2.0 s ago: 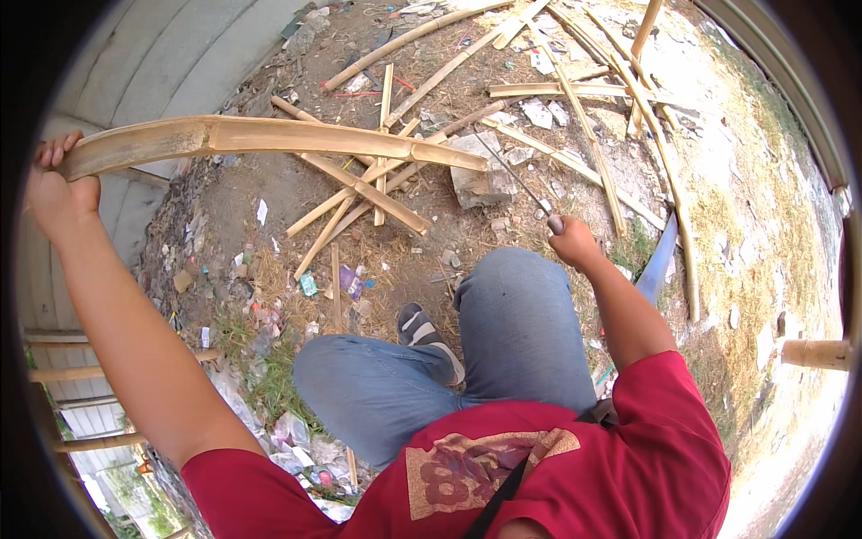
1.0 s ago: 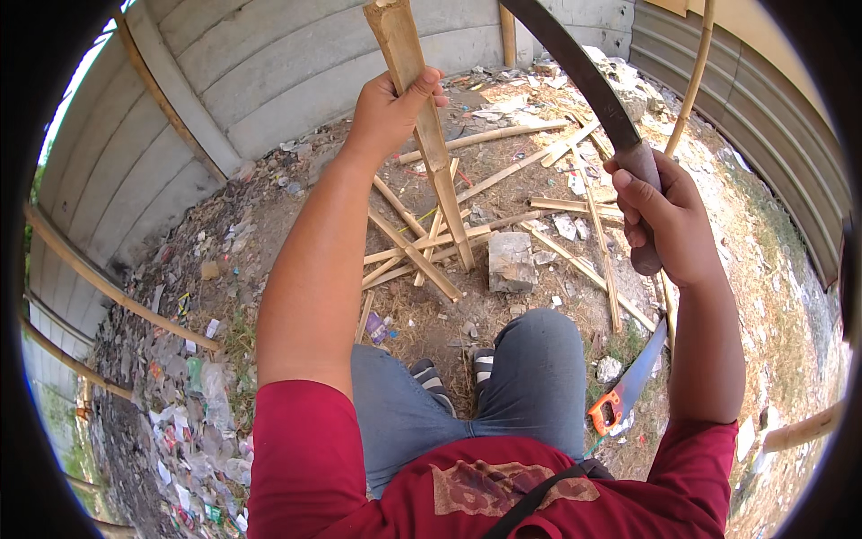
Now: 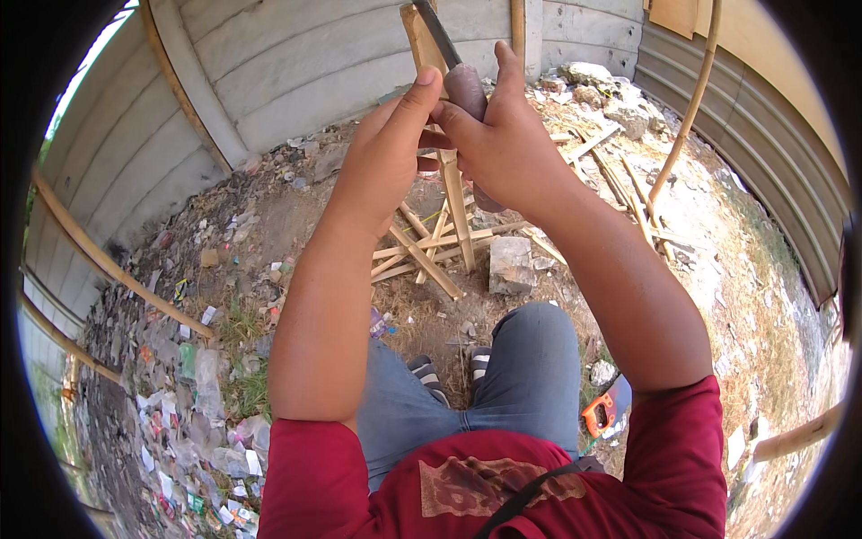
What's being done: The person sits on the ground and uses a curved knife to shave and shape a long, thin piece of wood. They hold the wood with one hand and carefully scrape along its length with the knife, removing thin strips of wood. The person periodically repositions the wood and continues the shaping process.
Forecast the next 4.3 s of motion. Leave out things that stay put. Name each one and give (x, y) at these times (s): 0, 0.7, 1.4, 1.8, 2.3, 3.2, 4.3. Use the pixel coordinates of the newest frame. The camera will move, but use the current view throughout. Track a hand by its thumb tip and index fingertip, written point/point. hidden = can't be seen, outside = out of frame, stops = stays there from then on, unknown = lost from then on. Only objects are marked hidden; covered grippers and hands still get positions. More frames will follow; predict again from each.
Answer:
wide split bamboo slat: (453, 182) (416, 157) (422, 173) (425, 178) (431, 187) (416, 144) (402, 173)
machete with brown handle: (450, 57) (340, 84) (313, 89) (320, 88) (321, 90) (308, 95) (217, 108)
round bamboo pole: (635, 257) (635, 257) (635, 257) (635, 257) (635, 257) (635, 257) (656, 296)
left hand: (430, 67)/(454, 100) (352, 103)/(364, 129) (296, 121)/(330, 139) (304, 120)/(339, 141) (304, 119)/(338, 140) (291, 121)/(320, 144) (196, 152)/(222, 152)
right hand: (448, 113)/(513, 66) (399, 125)/(433, 74) (400, 112)/(408, 101) (403, 114)/(411, 103) (405, 116)/(412, 104) (514, 182)/(531, 154) (657, 405)/(676, 399)

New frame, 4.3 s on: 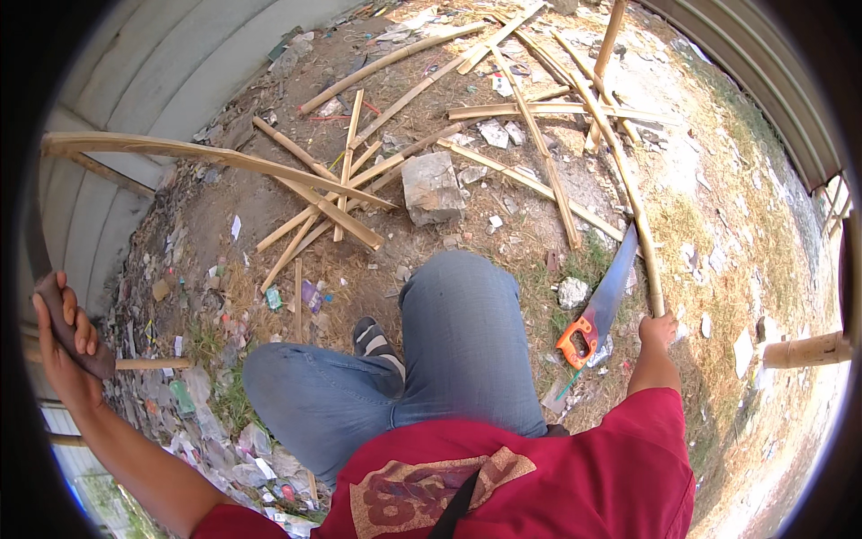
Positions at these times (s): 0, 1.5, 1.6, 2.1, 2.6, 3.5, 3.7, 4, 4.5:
wide split bamboo slat: (229, 158) (237, 146) (233, 145) (189, 143) (153, 155) (131, 177) (135, 182) (121, 182) (117, 184)
machete with brown handle: (38, 249) (40, 208) (39, 211) (45, 191) (54, 165) (50, 182) stops
round bamboo pole: (630, 189) (617, 157) (617, 155) (600, 185) (585, 245) (529, 232) (506, 228) (455, 219) (476, 220)
left hand: (43, 300)/(61, 272) (40, 261)/(66, 247) (38, 263)/(64, 249) (42, 243)/(74, 232) (50, 217)/(80, 214) stops
right hand: (650, 321)/(672, 311) (648, 294)/(663, 277) (644, 294)/(660, 278) (619, 305)/(633, 295) (610, 378)/(627, 368) unknown

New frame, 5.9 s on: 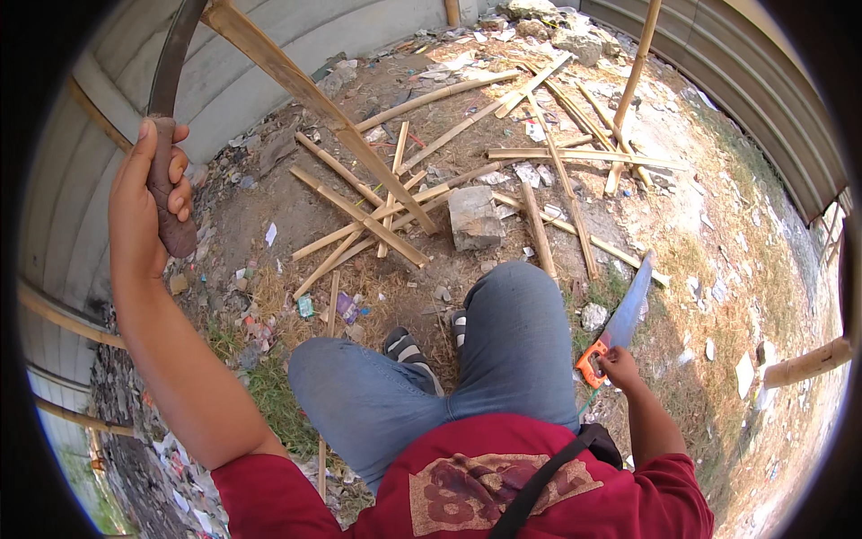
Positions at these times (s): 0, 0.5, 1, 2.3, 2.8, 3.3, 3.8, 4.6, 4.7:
wide split bamboo slat: (339, 124) (332, 82) (320, 89) (287, 120) (294, 118) (290, 127) stops
machete with brown handle: (167, 78) (199, 34) (199, 36) (181, 33) (193, 24) (189, 40) (190, 31) (179, 35) (182, 35)
round bamboo pole: (541, 245) (541, 246) (596, 220) outside outside outside hidden outside outside
left hand: (150, 119)/(186, 132) (164, 99)/(203, 124) (173, 91)/(212, 118) (170, 76)/(202, 110) (182, 58)/(217, 91) (175, 74)/(211, 104) (177, 70)/(212, 102) (164, 64)/(196, 98) (168, 67)/(199, 102)
right hand: (599, 355)/(607, 351) (557, 327)/(563, 327) (618, 302)/(631, 282) unknown

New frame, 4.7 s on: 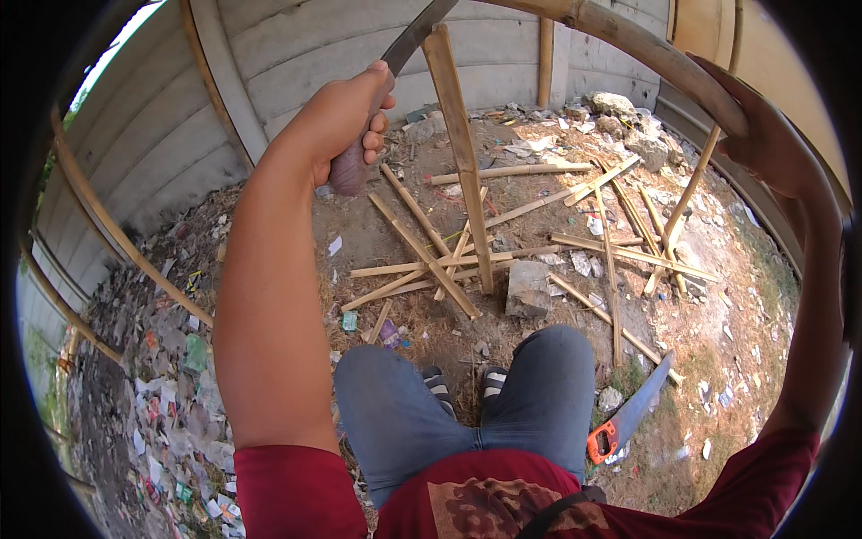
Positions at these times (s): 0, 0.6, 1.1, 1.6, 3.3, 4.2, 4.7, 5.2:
wide split bamboo slat: (465, 162) (474, 163) (470, 163) (475, 160) (477, 173) (477, 177) (485, 178) (494, 183)
machete with brown handle: (405, 44) (413, 47) (405, 45) (424, 57) (439, 97) (453, 150) (466, 147) (479, 167)
round bamboo pole: (700, 86) (704, 97) (778, 109) (713, 100) (724, 144) (639, 180) (740, 165) (666, 169)
left hand: (390, 64)/(392, 105) (393, 58)/(387, 102) (393, 73)/(362, 111) (419, 88)/(385, 122) (436, 127)/(406, 156) (446, 175)/(424, 195) (456, 184)/(431, 197) (470, 199)/(451, 208)
right hand: (732, 143)/(698, 62) (738, 164)/(715, 90) (754, 118)/(758, 74) (733, 149)/(724, 88) (694, 140)/(694, 100) (676, 223)/(664, 184) (705, 134)/(710, 106) (675, 204)/(674, 169)

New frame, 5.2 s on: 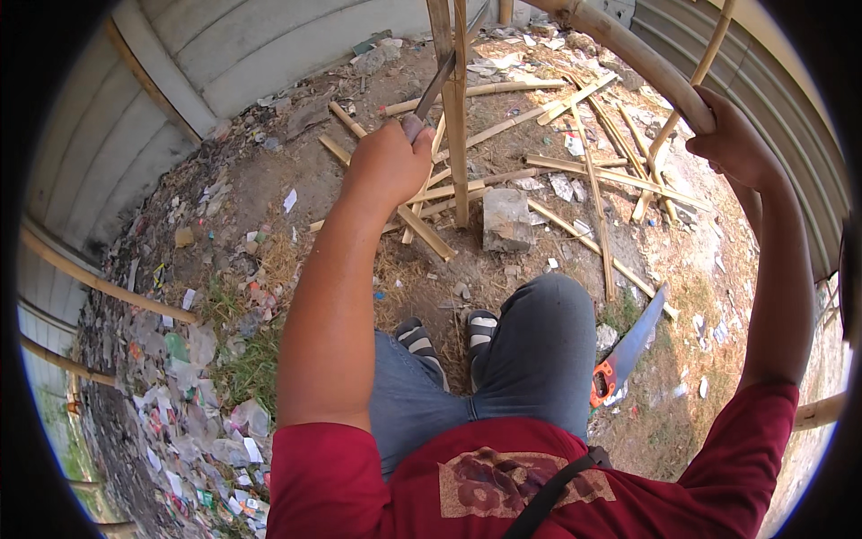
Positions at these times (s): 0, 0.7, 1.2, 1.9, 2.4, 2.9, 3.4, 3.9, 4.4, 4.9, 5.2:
wide split bamboo slat: (455, 108) (445, 115) (447, 123) (450, 128) (451, 131) (449, 133) (450, 141) (448, 146) (447, 148) (440, 145) (437, 145)
machete with brown handle: (434, 90) (426, 111) (433, 131) (441, 146) (446, 149) (445, 161) (446, 167) (445, 168) (446, 179) (442, 193) (437, 184)
round bamboo pole: (680, 94) (651, 103) (582, 152) (562, 172) (632, 118) (565, 166) (542, 196) (605, 123) (582, 153) (536, 214) (551, 207)
left hand: (425, 132)/(402, 146) (419, 153)/(401, 165) (429, 160)/(404, 173) (435, 168)/(415, 176) (440, 183)/(421, 190) (437, 193)/(422, 198) (441, 194)/(426, 200) (442, 198)/(427, 206) (440, 210)/(427, 214) (442, 215)/(426, 221) (430, 209)/(413, 218)
right hand: (693, 139)/(689, 95) (665, 150)/(665, 111) (616, 192)/(605, 161) (593, 204)/(593, 184) (610, 137)/(618, 120) (590, 204)/(592, 189) (568, 231)/(570, 216) (587, 154)/(597, 139) (587, 187)/(591, 173) (561, 253)/(565, 241) (581, 254)/(585, 240)

